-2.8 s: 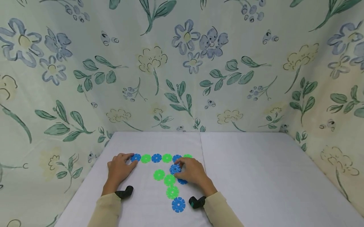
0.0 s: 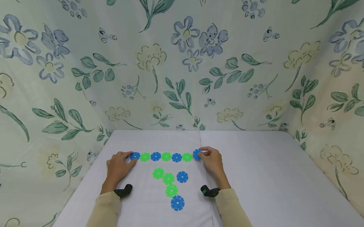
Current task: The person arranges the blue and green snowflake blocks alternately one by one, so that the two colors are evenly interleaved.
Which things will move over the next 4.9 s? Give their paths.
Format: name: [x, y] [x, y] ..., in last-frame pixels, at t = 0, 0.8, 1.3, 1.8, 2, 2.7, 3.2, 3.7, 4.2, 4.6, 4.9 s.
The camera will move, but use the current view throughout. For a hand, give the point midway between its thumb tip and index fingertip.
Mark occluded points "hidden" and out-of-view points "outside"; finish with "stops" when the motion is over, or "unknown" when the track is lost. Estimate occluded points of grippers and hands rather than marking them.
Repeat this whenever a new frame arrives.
right hand: [202, 152] [203, 155] [204, 156] [204, 155] [204, 154] [201, 143] [189, 153] [178, 173] [175, 183] [174, 188] [173, 191]

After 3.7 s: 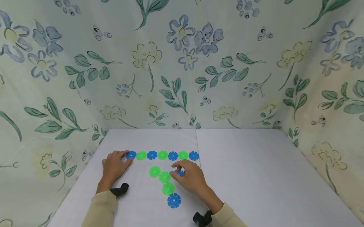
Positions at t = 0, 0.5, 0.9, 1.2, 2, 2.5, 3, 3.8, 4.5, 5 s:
green snowflake block: [168, 189] [168, 189] [168, 189] [168, 189] [168, 189] [168, 189] [168, 189] [167, 189] [167, 187] [170, 178]
right hand: [174, 171] [171, 181] [170, 186] [169, 189] [168, 190] [168, 191] [168, 191] [168, 191] [168, 188] [172, 178]

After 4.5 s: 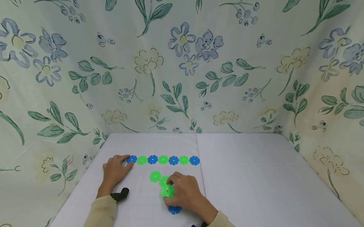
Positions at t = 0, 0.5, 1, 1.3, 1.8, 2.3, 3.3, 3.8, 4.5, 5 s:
green snowflake block: [168, 191] [171, 182] [185, 167] [194, 161] [207, 150] [209, 152] [207, 158] stops
right hand: [168, 192] [172, 182] [186, 169] [193, 162] [207, 150] [210, 153] [207, 159] [206, 159] [206, 161] [206, 162]

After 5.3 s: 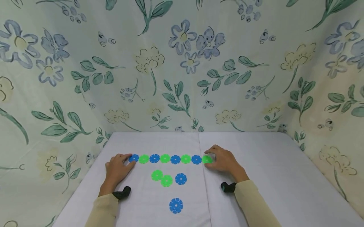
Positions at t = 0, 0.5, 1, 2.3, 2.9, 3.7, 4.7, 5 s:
right hand: [208, 160] [204, 152] [195, 153] [182, 173] [181, 177] [181, 181] stops

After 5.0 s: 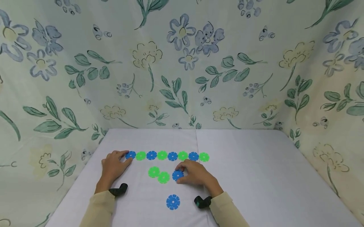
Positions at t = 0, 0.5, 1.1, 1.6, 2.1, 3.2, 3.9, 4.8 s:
blue snowflake block: [178, 175] [177, 177] [178, 176] [178, 176] [180, 170] [209, 146] [217, 150] [216, 156]
right hand: [179, 178] [179, 178] [179, 179] [179, 177] [181, 171] [210, 146] [219, 151] [218, 157]

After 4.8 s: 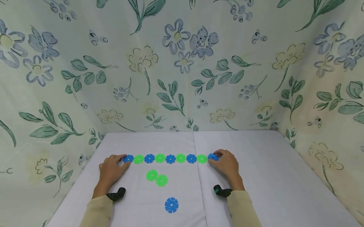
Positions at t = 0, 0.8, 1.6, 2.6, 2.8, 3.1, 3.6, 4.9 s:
right hand: [216, 158] [215, 159] [215, 159] [216, 154] [217, 151] [217, 147] [214, 142] [179, 158]

